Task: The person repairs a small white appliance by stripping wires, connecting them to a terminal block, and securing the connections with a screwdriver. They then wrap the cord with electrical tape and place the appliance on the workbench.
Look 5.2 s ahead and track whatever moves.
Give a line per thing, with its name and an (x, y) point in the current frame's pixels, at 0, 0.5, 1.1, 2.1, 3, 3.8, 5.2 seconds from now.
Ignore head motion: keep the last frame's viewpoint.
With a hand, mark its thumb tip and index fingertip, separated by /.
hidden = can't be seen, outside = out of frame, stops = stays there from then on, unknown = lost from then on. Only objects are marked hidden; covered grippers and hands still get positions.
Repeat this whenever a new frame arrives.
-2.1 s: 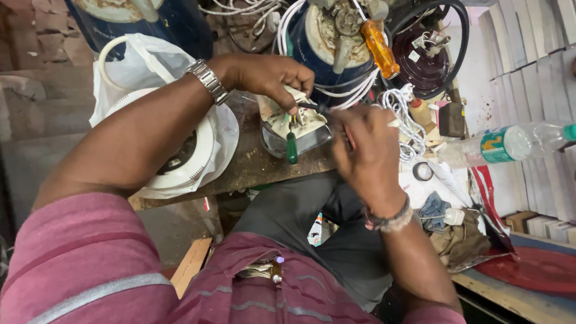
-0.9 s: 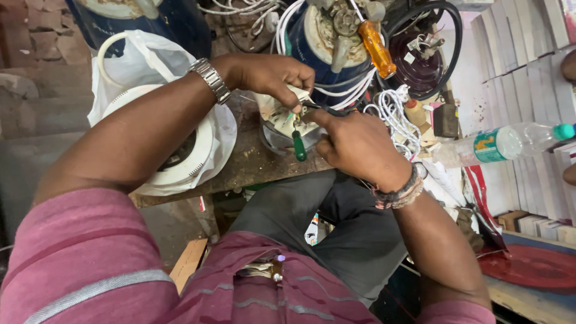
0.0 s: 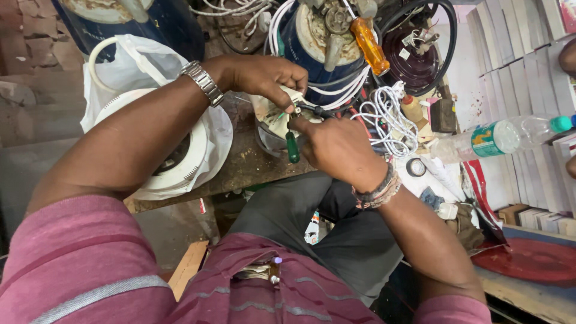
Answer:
small white appliance: (280, 121) (280, 119) (283, 121) (283, 122) (292, 122) (299, 120) (289, 128)
green-handled screwdriver: (292, 143) (294, 141) (292, 144) (288, 143) (288, 142) (290, 141) (280, 148)
right hand: (308, 142)/(294, 121) (308, 136)/(294, 119) (312, 143)/(296, 118) (319, 150)/(302, 121) (330, 153)/(333, 149) (409, 108)/(418, 101) (360, 134)/(366, 129)

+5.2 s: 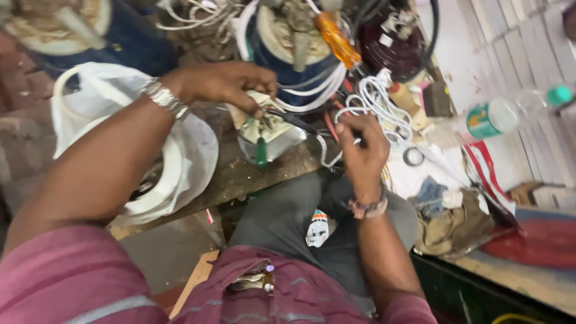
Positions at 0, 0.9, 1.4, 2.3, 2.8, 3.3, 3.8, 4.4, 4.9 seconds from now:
small white appliance: (267, 128) (251, 126) (253, 124) (250, 123) (251, 122) (251, 123) (252, 125) stops
white power cord with black sleeve: (383, 108) (371, 112) (371, 112) (368, 112) stops
right hand: (337, 124)/(342, 118) (264, 122)/(272, 101) (262, 119)/(276, 108) (261, 119)/(269, 104) (264, 118)/(274, 103) (263, 119)/(271, 103) (265, 124)/(273, 108) (264, 118)/(275, 108) (279, 124)/(278, 107)

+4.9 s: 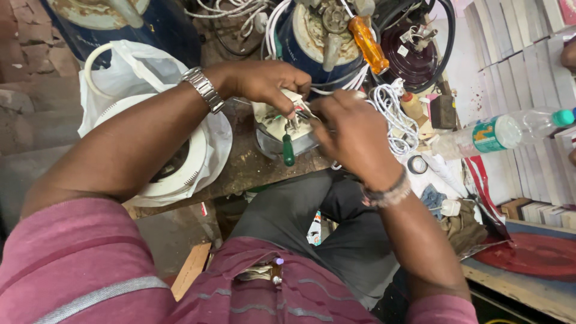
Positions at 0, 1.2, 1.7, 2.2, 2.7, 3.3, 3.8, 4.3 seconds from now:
left hand: (290, 114)/(299, 105) (291, 120)/(298, 106) (293, 118)/(300, 106) (309, 91)/(299, 104) (305, 100)/(293, 104) (296, 122)/(296, 104) stops
right hand: (311, 124)/(313, 108) (311, 159)/(291, 124) (324, 157)/(305, 122) (298, 124)/(302, 112) (319, 124)/(309, 111) (311, 112)/(315, 107) (306, 115)/(312, 110) (311, 117)/(307, 110)

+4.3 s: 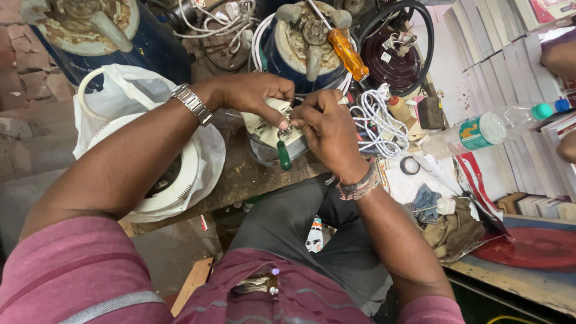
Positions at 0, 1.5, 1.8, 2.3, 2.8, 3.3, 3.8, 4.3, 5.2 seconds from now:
left hand: (286, 128)/(285, 113) (280, 120)/(285, 110) (279, 120)/(285, 109) (282, 119)/(286, 108) (280, 118)/(286, 108) (279, 123)/(285, 110) stops
right hand: (299, 123)/(294, 117) (302, 117)/(307, 111) (312, 106)/(314, 98) (316, 104)/(317, 94) (301, 129)/(302, 119) (295, 134)/(294, 124) (301, 134)/(294, 122) (300, 134)/(287, 127) (291, 140)/(282, 133)

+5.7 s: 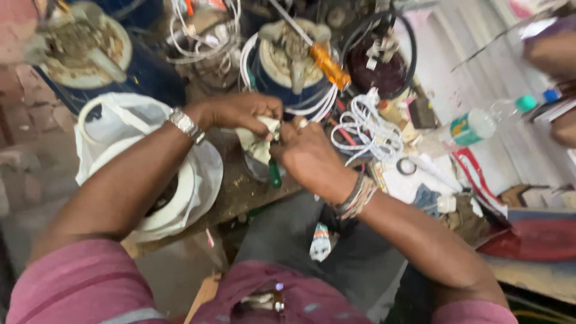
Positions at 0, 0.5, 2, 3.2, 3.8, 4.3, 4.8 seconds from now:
left hand: (271, 140)/(274, 128) (273, 139)/(281, 126) (280, 129)/(278, 125) (275, 137)/(277, 127) (274, 140)/(277, 128) (273, 138)/(278, 125) (274, 142)/(279, 127)
right hand: (282, 157)/(274, 150) (287, 140)/(289, 130) (288, 141)/(291, 137) (288, 146)/(288, 141) (284, 145)/(283, 138) (294, 140)/(291, 133) (292, 135)/(295, 132)

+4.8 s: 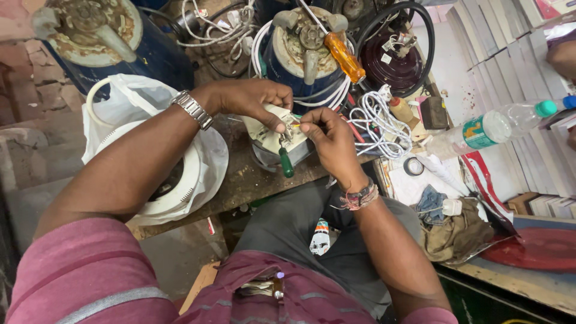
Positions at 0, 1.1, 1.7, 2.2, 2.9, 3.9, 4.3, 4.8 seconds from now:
right hand: (300, 126)/(303, 123) (302, 129)/(301, 125) (293, 139)/(290, 132) (293, 143)/(293, 138) (298, 147)/(306, 135) (317, 143)/(309, 131) (321, 140)/(310, 129) (313, 136)/(304, 121)

